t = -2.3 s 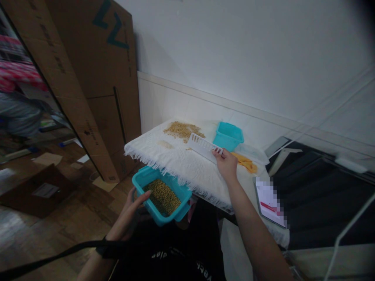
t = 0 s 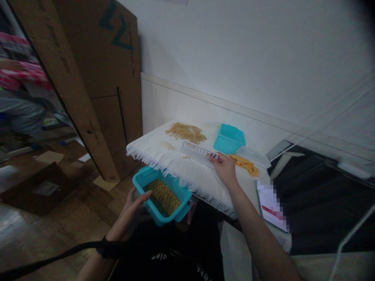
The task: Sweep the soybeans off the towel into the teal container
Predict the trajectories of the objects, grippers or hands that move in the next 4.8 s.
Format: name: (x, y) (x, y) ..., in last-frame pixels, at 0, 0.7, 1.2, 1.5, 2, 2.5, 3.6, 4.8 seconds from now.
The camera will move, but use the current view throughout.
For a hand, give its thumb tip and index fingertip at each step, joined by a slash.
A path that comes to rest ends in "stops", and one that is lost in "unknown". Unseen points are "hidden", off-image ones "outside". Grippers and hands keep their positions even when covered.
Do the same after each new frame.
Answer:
white slotted plastic scraper: (199, 152) (197, 154) (196, 161) (193, 170) (197, 162) (206, 146) (203, 148) (200, 149)
right hand: (209, 156)/(207, 157) (208, 157)/(206, 159) (207, 165)/(205, 164) (206, 174)/(203, 174) (212, 168)/(210, 167) (214, 149)/(217, 155) (212, 150)/(213, 154) (210, 152)/(211, 157)

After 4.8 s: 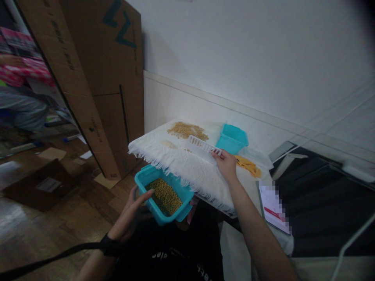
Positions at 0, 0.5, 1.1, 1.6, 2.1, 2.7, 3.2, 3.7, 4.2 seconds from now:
white slotted plastic scraper: (203, 149) (199, 152) (198, 154) (200, 159) (202, 162) (195, 164) (182, 170) (211, 161) (215, 153)
right hand: (212, 152)/(214, 157) (211, 152)/(210, 154) (209, 153)/(210, 155) (214, 159)/(213, 161) (214, 170)/(212, 169) (207, 170)/(204, 170) (195, 176)/(190, 176) (221, 165)/(222, 165) (224, 153)/(226, 154)

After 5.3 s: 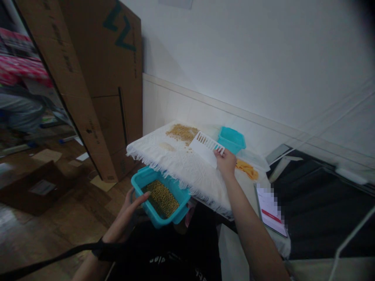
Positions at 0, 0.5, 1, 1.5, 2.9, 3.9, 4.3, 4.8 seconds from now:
white slotted plastic scraper: (206, 148) (204, 149) (203, 149) (200, 150) (200, 150) (196, 157) (186, 165) (204, 167)
right hand: (215, 150)/(216, 153) (213, 151)/(215, 155) (212, 151)/(213, 154) (210, 150)/(211, 154) (208, 154)/(207, 155) (208, 154)/(209, 156) (195, 166)/(195, 168) (213, 168)/(212, 168)

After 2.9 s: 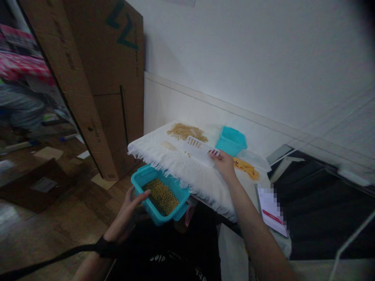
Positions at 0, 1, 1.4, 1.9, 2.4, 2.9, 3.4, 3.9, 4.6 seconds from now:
white slotted plastic scraper: (201, 150) (198, 156) (188, 165) (206, 166) (206, 162) (199, 159) (191, 170) (205, 155) (212, 149)
right hand: (209, 153)/(209, 155) (210, 154)/(210, 155) (197, 165)/(196, 167) (215, 167)/(213, 168) (212, 166)/(211, 170) (206, 165)/(204, 169) (201, 176)/(197, 175) (213, 159)/(212, 159) (219, 151)/(220, 151)

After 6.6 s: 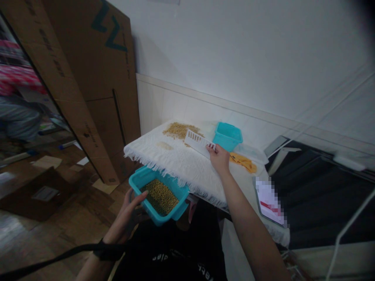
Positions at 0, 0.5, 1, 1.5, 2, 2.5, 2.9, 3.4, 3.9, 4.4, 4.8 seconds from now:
white slotted plastic scraper: (200, 144) (198, 145) (200, 146) (202, 149) (203, 152) (199, 149) (197, 149) (198, 151) (196, 153) (197, 154) (193, 161)
right hand: (208, 147)/(210, 153) (207, 148)/(208, 153) (209, 148)/(213, 154) (211, 151)/(215, 157) (211, 154)/(214, 160) (208, 150)/(210, 156) (206, 150)/(206, 153) (209, 152)/(208, 152) (207, 152)/(207, 154) (208, 154)/(208, 156) (205, 163)/(204, 162)

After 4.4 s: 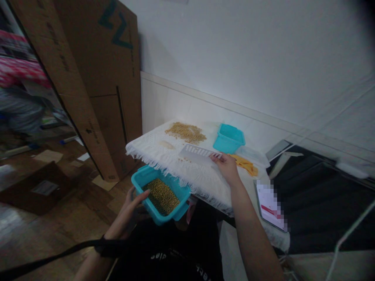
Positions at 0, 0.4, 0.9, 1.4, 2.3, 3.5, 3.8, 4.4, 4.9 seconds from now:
white slotted plastic scraper: (199, 155) (196, 162) (191, 167) (196, 136) (190, 139) (197, 151) (206, 146) (219, 151) (214, 152)
right hand: (210, 155)/(211, 157) (208, 164)/(206, 163) (207, 169)/(204, 169) (202, 136)/(205, 138) (203, 139)/(194, 138) (213, 156)/(203, 153) (220, 148)/(211, 142) (222, 152)/(225, 152) (219, 156)/(220, 160)

